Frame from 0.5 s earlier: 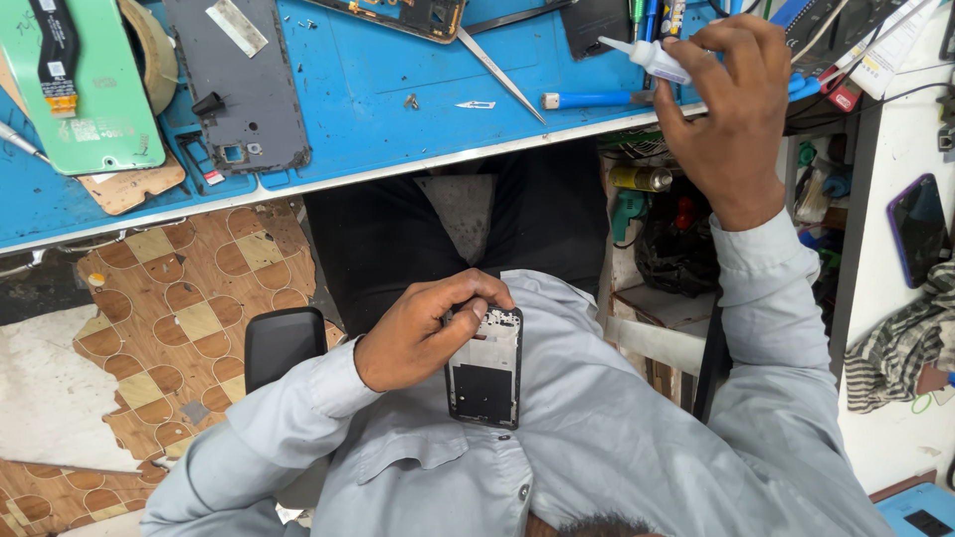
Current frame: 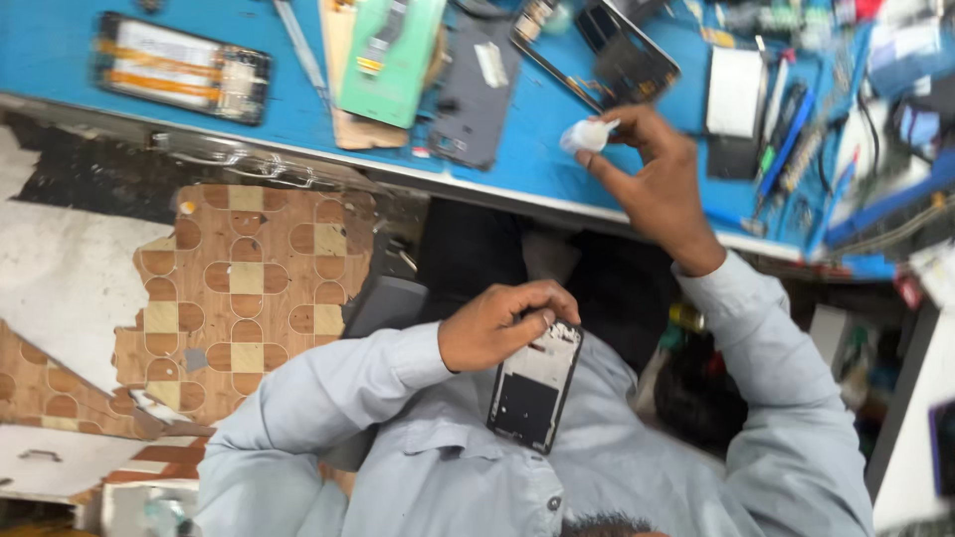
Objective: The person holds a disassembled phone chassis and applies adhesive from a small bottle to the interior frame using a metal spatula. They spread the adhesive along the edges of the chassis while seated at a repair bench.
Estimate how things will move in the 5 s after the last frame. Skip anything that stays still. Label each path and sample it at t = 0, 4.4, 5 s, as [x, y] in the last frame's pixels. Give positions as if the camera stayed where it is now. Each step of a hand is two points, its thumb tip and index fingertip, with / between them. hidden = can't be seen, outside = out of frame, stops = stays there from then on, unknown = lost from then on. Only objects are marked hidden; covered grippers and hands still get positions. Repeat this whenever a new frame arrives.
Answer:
disassembled phone chassis: [533, 385] [556, 389] [554, 386]
small white adhesive bottle: [586, 136] [542, 127] [542, 127]
left hand: [548, 316]/[570, 316] [562, 331]/[582, 337] [564, 328]/[582, 335]

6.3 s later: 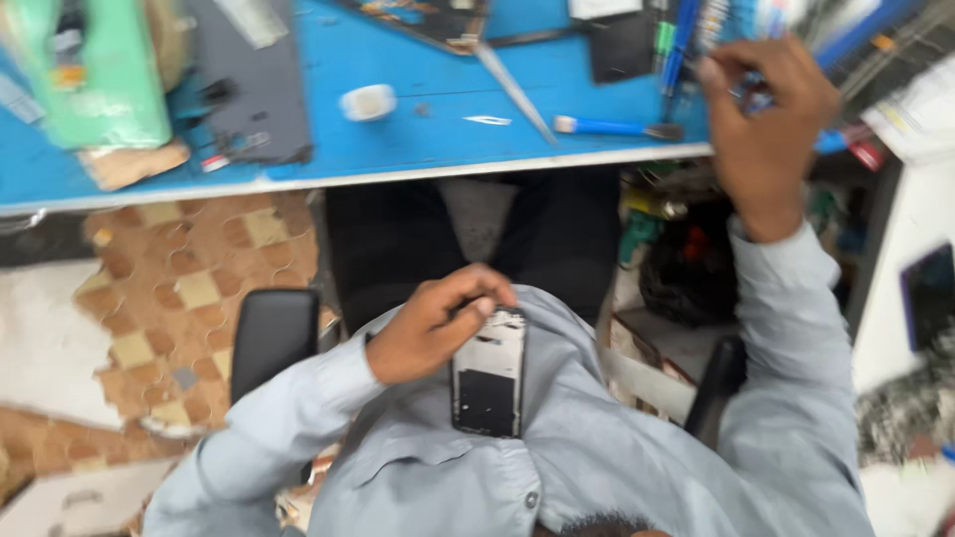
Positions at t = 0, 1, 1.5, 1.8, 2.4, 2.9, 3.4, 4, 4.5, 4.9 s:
disassembled phone chassis: [488, 371] [476, 379] [460, 389] [462, 386] [470, 369] stops
thin metal spatula: hidden hidden hidden hidden hidden hidden [613, 128] [537, 315] [535, 319] [542, 317]
left hand: [489, 305]/[508, 303] [493, 304]/[517, 298] [476, 328]/[499, 320] [469, 333]/[502, 320] [461, 310]/[487, 311] [459, 309]/[487, 307] [468, 312]/[491, 298] [476, 317]/[497, 287] stops

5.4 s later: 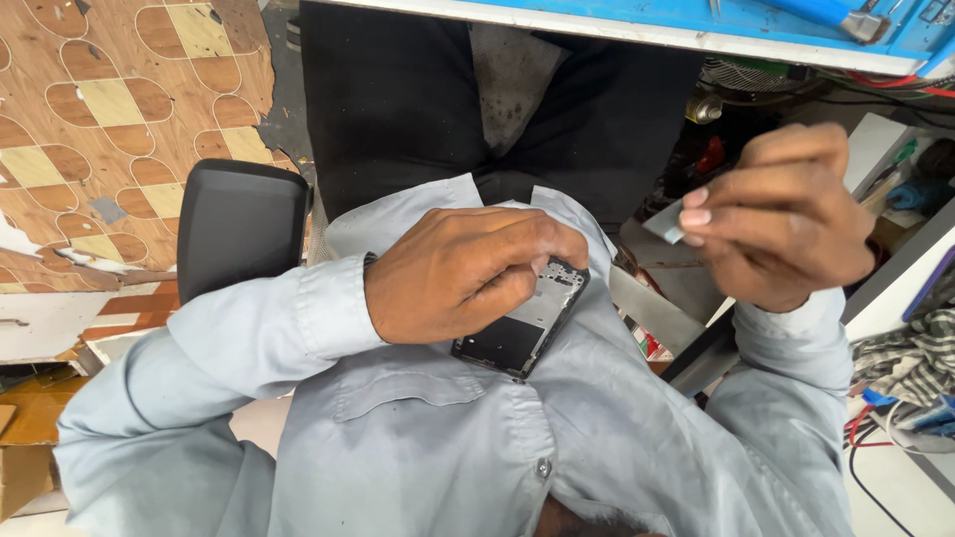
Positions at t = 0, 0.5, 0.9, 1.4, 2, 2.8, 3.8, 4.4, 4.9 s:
disassembled phone chassis: [522, 316] [523, 315] [526, 309] [530, 305] [527, 304] [535, 307] [533, 297] stops
thin metal spatula: [667, 222] [661, 216] [621, 239] [608, 226] [580, 266] [657, 217] [610, 249] [594, 251] [589, 256]
left hand: [527, 267]/[575, 254] [515, 271]/[566, 256] [516, 266]/[563, 249] [530, 256]/[553, 236] [532, 254]/[552, 235] [515, 268]/[569, 251] [515, 259]/[562, 231] [520, 254]/[562, 222] [522, 255]/[561, 223]
right hand: [669, 214]/[688, 215] [668, 216]/[690, 203] [637, 235]/[656, 218] [618, 238]/[630, 200] [591, 263]/[592, 252] [658, 207]/[670, 200] [619, 254]/[628, 233] [605, 251]/[610, 236] [598, 254]/[606, 243]

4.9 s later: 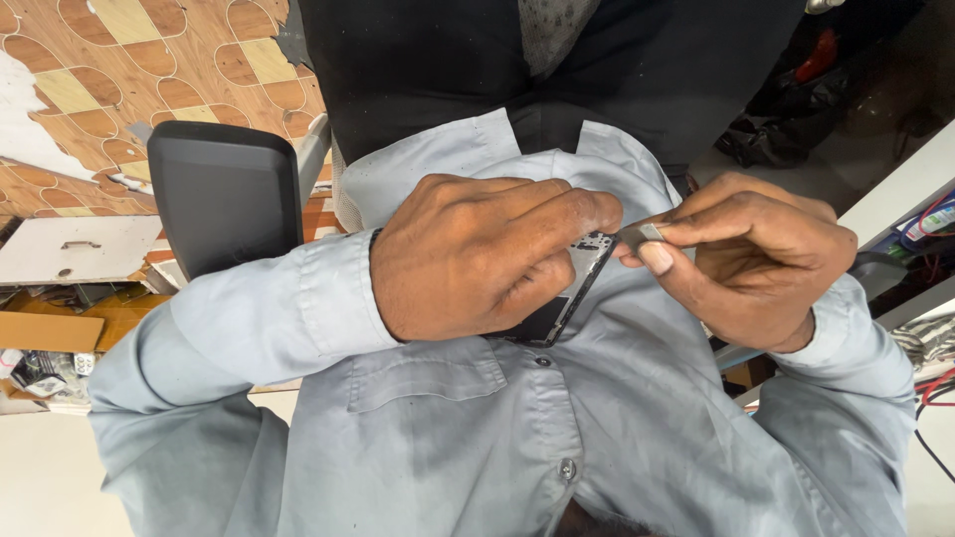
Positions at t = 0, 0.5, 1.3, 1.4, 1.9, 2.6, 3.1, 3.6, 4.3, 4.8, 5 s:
disassembled phone chassis: [566, 295] [564, 295] [563, 295] [564, 295] [567, 292] [566, 294] [567, 295] [578, 300] [575, 314] stops
thin metal spatula: [639, 236] [635, 239] [637, 233] [636, 235] [647, 235] [625, 244] [624, 249] [627, 271] [623, 299] [622, 286] [621, 282]
left hand: [555, 241]/[606, 210] [554, 239]/[592, 215] [542, 236]/[592, 213] [540, 237]/[592, 214] [542, 234]/[594, 213] [552, 232]/[586, 219] [557, 237]/[547, 188] [561, 258]/[556, 217] [560, 296]/[569, 253] [561, 280]/[569, 246] [560, 272]/[583, 241]
right hand: [650, 234]/[662, 222] [645, 239]/[657, 230] [652, 226]/[657, 225] [651, 227]/[656, 226] [650, 229]/[667, 221] [622, 227]/[643, 229] [633, 228]/[642, 238] [644, 272]/[644, 262] [640, 284]/[641, 294] [642, 274]/[637, 288] [643, 270]/[638, 284]

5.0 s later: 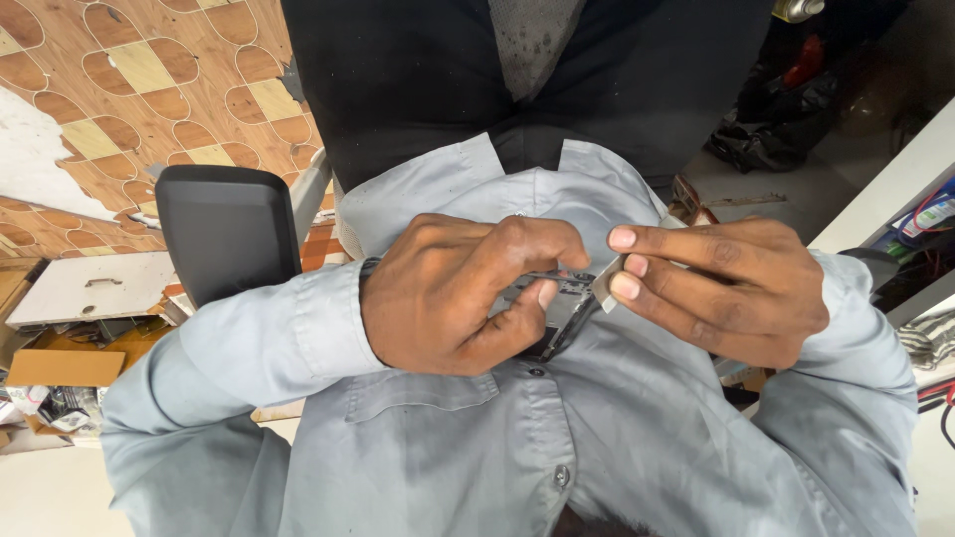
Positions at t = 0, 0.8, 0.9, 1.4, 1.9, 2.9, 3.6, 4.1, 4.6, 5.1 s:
thin metal spatula: [606, 285] [624, 274] [624, 273] [612, 283] [607, 277] [606, 286] [626, 277] [609, 284] [606, 281] [606, 277]
left hand: [543, 277]/[560, 245] [535, 278]/[559, 256] [530, 280]/[573, 261] [529, 281]/[580, 264] [544, 275]/[558, 242] [546, 280]/[553, 250] [543, 287]/[558, 258] [538, 282]/[558, 254] [540, 277]/[553, 238] [526, 291]/[585, 271]
right hand: [627, 273]/[621, 286] [627, 268]/[648, 270] [630, 268]/[653, 269] [626, 284]/[633, 278] [622, 275]/[625, 270] [628, 275]/[630, 277] [633, 271]/[640, 267] [627, 278]/[619, 279] [624, 275]/[616, 276] [617, 272]/[610, 276]

